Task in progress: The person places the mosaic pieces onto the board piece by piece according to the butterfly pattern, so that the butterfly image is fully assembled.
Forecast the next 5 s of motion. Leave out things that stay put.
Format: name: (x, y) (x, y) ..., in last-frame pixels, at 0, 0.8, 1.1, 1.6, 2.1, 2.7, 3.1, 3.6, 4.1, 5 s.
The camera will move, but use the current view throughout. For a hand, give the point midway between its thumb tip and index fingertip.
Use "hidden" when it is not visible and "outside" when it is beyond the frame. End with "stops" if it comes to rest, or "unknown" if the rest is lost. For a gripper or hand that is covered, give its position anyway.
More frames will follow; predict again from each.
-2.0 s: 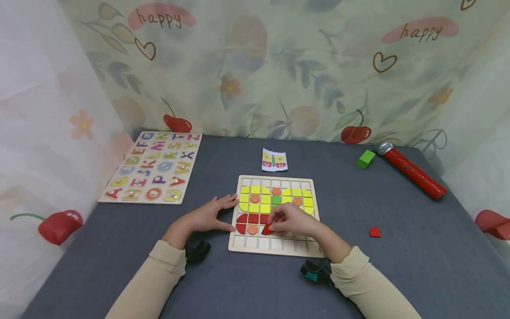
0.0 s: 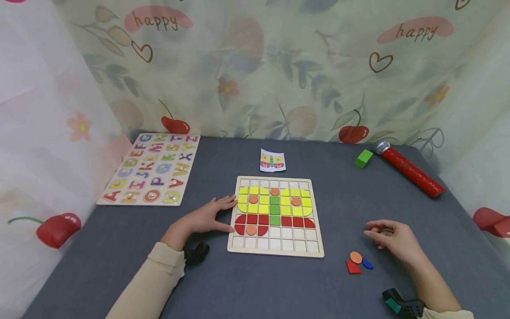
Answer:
red quarter-circle mosaic piece: (375, 230) (371, 230) (360, 229) (348, 222) (310, 219) (283, 226) (287, 226) (323, 225) (330, 229) (330, 229)
blue semicircle mosaic piece: (367, 264) (367, 264) (367, 264) (367, 264) (367, 264) (367, 264) (367, 264) (367, 264) (367, 264) (338, 236)
right hand: (360, 225) (363, 227) (357, 225) (343, 221) (308, 214) (283, 222) (288, 222) (319, 220) (345, 239) (333, 234)

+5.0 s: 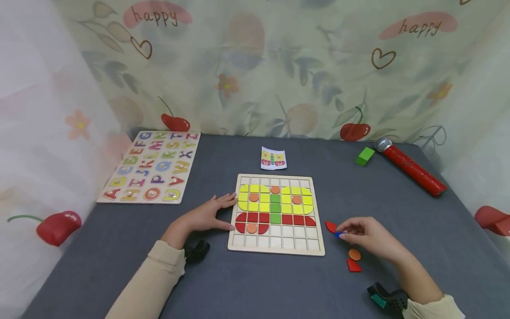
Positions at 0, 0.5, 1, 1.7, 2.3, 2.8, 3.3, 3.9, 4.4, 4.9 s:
red quarter-circle mosaic piece: (331, 227) (331, 227) (331, 227) (331, 227) (331, 226) (330, 225) (324, 223) (290, 230) stops
blue semicircle mosaic piece: (339, 234) (284, 227) (275, 228) stops
right hand: (334, 232) (285, 225) (276, 226) (274, 227) (295, 222) (326, 222) (320, 218) (287, 227) (287, 227) (320, 231)

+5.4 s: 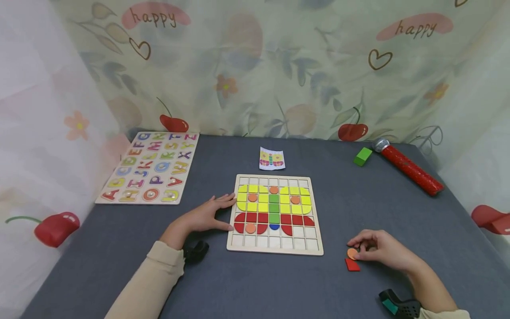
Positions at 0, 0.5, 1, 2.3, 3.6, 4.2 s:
orange round mosaic piece: (352, 253) (345, 245) (306, 230) (299, 231) stops
red quarter-circle mosaic piece: (352, 265) (352, 265) (352, 265) (352, 265) (337, 252) (311, 232)
right hand: (348, 247) (340, 240) (305, 224) (301, 229) (330, 245) (311, 227)

